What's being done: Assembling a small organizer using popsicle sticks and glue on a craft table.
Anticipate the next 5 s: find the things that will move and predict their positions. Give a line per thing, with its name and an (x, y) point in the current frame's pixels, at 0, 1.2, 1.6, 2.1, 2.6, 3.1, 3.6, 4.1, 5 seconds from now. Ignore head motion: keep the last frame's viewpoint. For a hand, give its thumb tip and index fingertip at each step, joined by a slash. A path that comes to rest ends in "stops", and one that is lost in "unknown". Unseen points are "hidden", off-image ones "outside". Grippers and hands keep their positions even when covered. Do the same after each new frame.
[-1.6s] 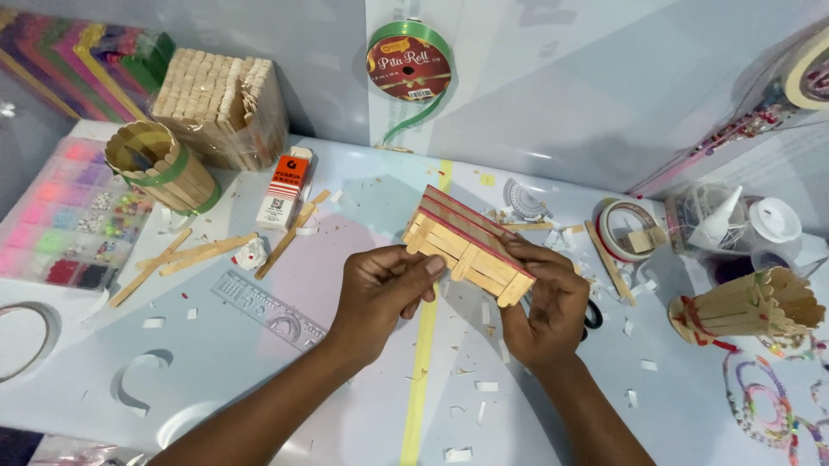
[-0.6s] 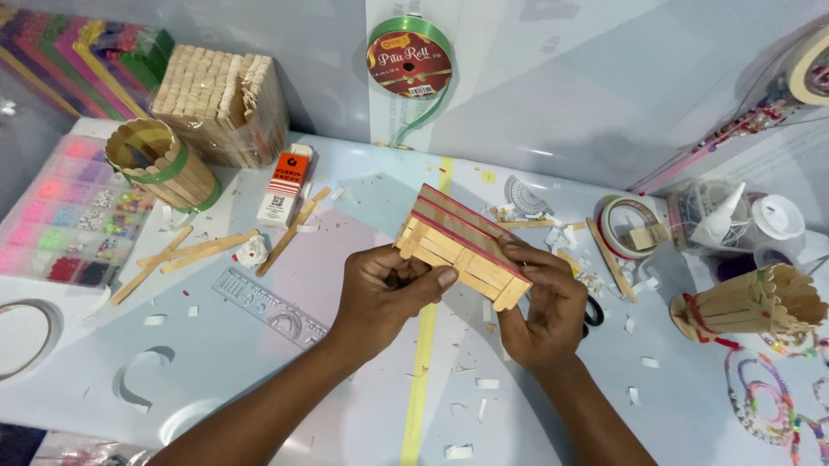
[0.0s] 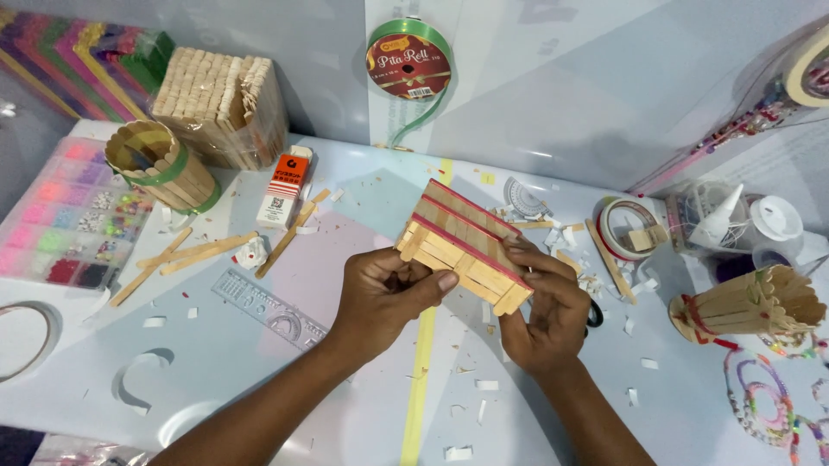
square popsicle-stick box: (464, 247) (452, 287) (459, 285) (463, 268) (462, 273) stops
left hand: (451, 279)/(434, 297) (440, 284)/(451, 256) (456, 290)/(465, 252) (460, 290)/(455, 257) (456, 289)/(455, 261) stops
right hand: (498, 285)/(530, 282) (485, 291)/(516, 235) (487, 303)/(501, 258) (496, 287)/(524, 254) (477, 300)/(505, 249) (470, 303)/(469, 272) (471, 301)/(469, 269) (471, 303)/(474, 263) (476, 301)/(480, 260)

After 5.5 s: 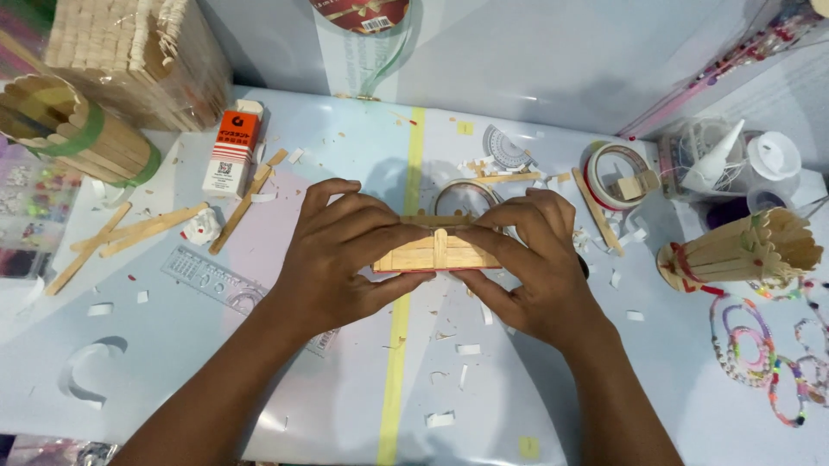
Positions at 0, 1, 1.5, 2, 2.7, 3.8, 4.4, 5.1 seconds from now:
square popsicle-stick box: (437, 246) (438, 231) (438, 230) (434, 217) (445, 218) (461, 165) (453, 169) (455, 171)
short wooden divider piece: hidden (431, 224) (431, 225) (430, 221) (440, 238) (410, 206) (401, 211) (398, 207)
long wooden divider panel: hidden (433, 215) (434, 216) (433, 210) (445, 223) (423, 196) (414, 203) (413, 200)
left hand: (427, 263)/(426, 233) (425, 252)/(411, 232) (431, 254)/(414, 231) (421, 244)/(414, 228) (425, 252)/(425, 243) (412, 250)/(400, 176) (397, 242)/(394, 207) (399, 240)/(397, 194)
right hand: (455, 266)/(456, 233) (455, 254)/(464, 222) (455, 255)/(465, 226) (455, 256)/(471, 222) (507, 210)/(479, 196) (478, 247)/(570, 186) (467, 260)/(565, 201) (470, 265)/(571, 208)

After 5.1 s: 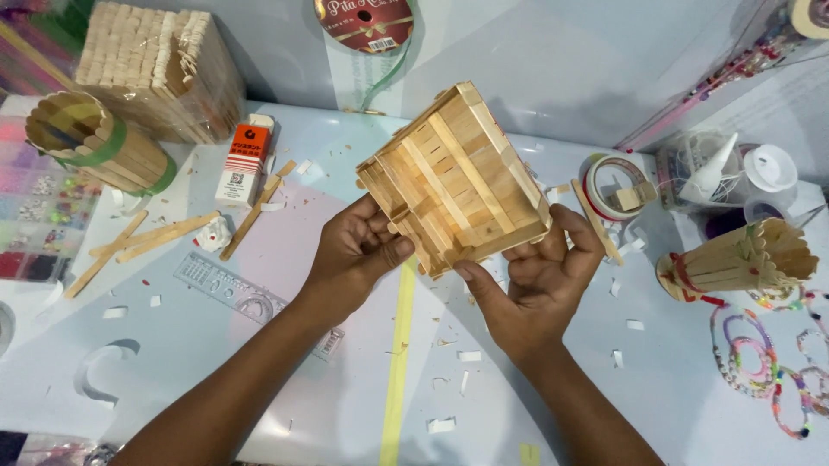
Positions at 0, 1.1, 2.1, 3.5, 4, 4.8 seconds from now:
square popsicle-stick box: (455, 181) (460, 179) (487, 210) (476, 222) (458, 224) (458, 227)
short wooden divider piece: (400, 215) (403, 204) (460, 241) (457, 248) (435, 250) (434, 252)
long wooden divider panel: (414, 208) (417, 200) (479, 217) (472, 225) (444, 232) (446, 227)
left hand: (401, 247)/(400, 203) (415, 246)/(430, 225) (447, 274)/(440, 241) (449, 275)/(442, 237) (422, 246)/(419, 223) (423, 246)/(417, 229)
right hand: (469, 271)/(565, 216) (465, 264)/(505, 291) (468, 238)/(469, 253) (464, 247)/(473, 254) (447, 253)/(454, 264) (445, 257)/(433, 250)

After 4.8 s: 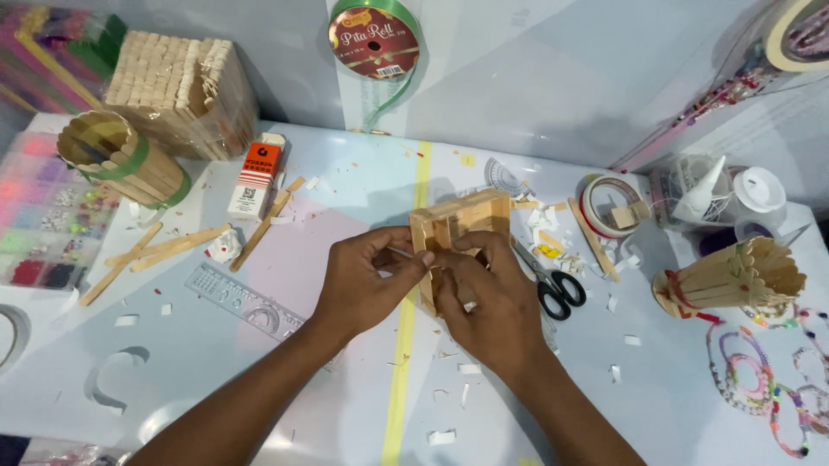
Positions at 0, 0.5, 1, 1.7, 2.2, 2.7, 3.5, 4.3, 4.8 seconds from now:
square popsicle-stick box: (460, 241) (453, 239) (427, 215) (428, 213) (423, 212) (427, 208) (445, 225) (442, 241) (440, 250)
short wooden divider piece: (437, 264) (434, 263) (493, 259) hidden hidden (483, 293) hidden hidden hidden
long wooden divider panel: (448, 241) (438, 240) (407, 224) (412, 220) (416, 220) (514, 235) hidden hidden hidden
left hand: (426, 259)/(421, 243) (418, 252)/(416, 241) (381, 222)/(379, 208) (394, 230)/(388, 212) (384, 225)/(384, 210) (369, 205)/(377, 212) (385, 232)/(391, 209) (419, 248)/(426, 259) (418, 249)/(418, 258)
right hand: (448, 269)/(436, 263) (455, 264)/(445, 265) (505, 264)/(505, 249) (411, 239)/(429, 246) (421, 235)/(432, 249) (523, 235)/(523, 243) (443, 251)/(472, 220) (443, 238)/(465, 232) (441, 240)/(469, 232)

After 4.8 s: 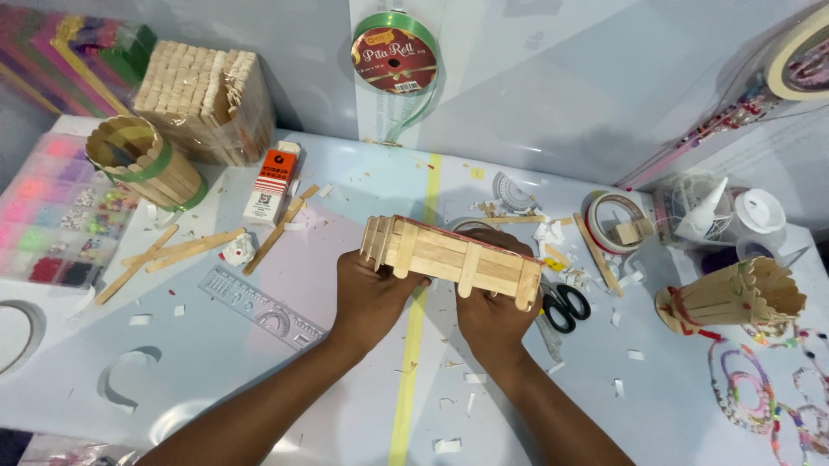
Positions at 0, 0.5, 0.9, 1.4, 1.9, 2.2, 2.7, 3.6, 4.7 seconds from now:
square popsicle-stick box: (452, 259) (440, 242) (439, 252) (457, 228) (458, 219) (457, 237) (454, 243) (466, 244) (479, 256)
left hand: (430, 257)/(429, 266) (414, 251)/(420, 259) (417, 249)/(414, 263) (429, 275)/(430, 234) (422, 278)/(423, 245) (414, 275)/(418, 246) (422, 276)/(423, 227) (431, 270)/(416, 213) (449, 289)/(433, 232)
right hand: (454, 250)/(482, 243) (430, 264)/(474, 211) (426, 263)/(474, 206) (428, 272)/(487, 214) (430, 284)/(472, 226) (428, 283)/(472, 233) (426, 290)/(477, 240) (503, 238)/(504, 240) (499, 258)/(499, 255)

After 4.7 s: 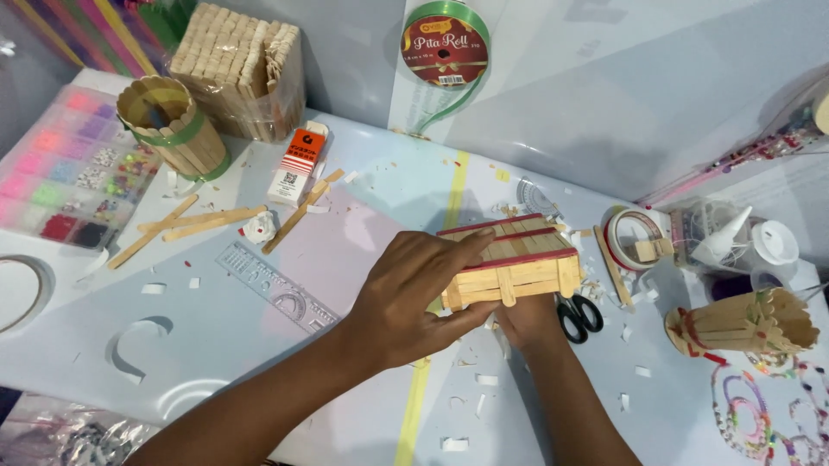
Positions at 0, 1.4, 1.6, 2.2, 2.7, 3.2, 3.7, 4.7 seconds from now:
square popsicle-stick box: (505, 261) (503, 262) (501, 261) (499, 256) (507, 262) (494, 219) (488, 220) (462, 306)
left hand: (493, 295)/(491, 237) (488, 298)/(491, 270) (486, 292)/(485, 265) (484, 288)/(482, 242) (492, 301)/(493, 265) (470, 259)/(450, 211) (432, 224)/(446, 206) (435, 276)/(431, 271)
right hand: (514, 264)/(515, 261) (504, 262)/(504, 255) (503, 263)/(503, 256) (499, 263)/(498, 254) (497, 253)/(495, 236) (519, 249)/(514, 247) (541, 272)/(557, 256) (513, 224)/(511, 209)

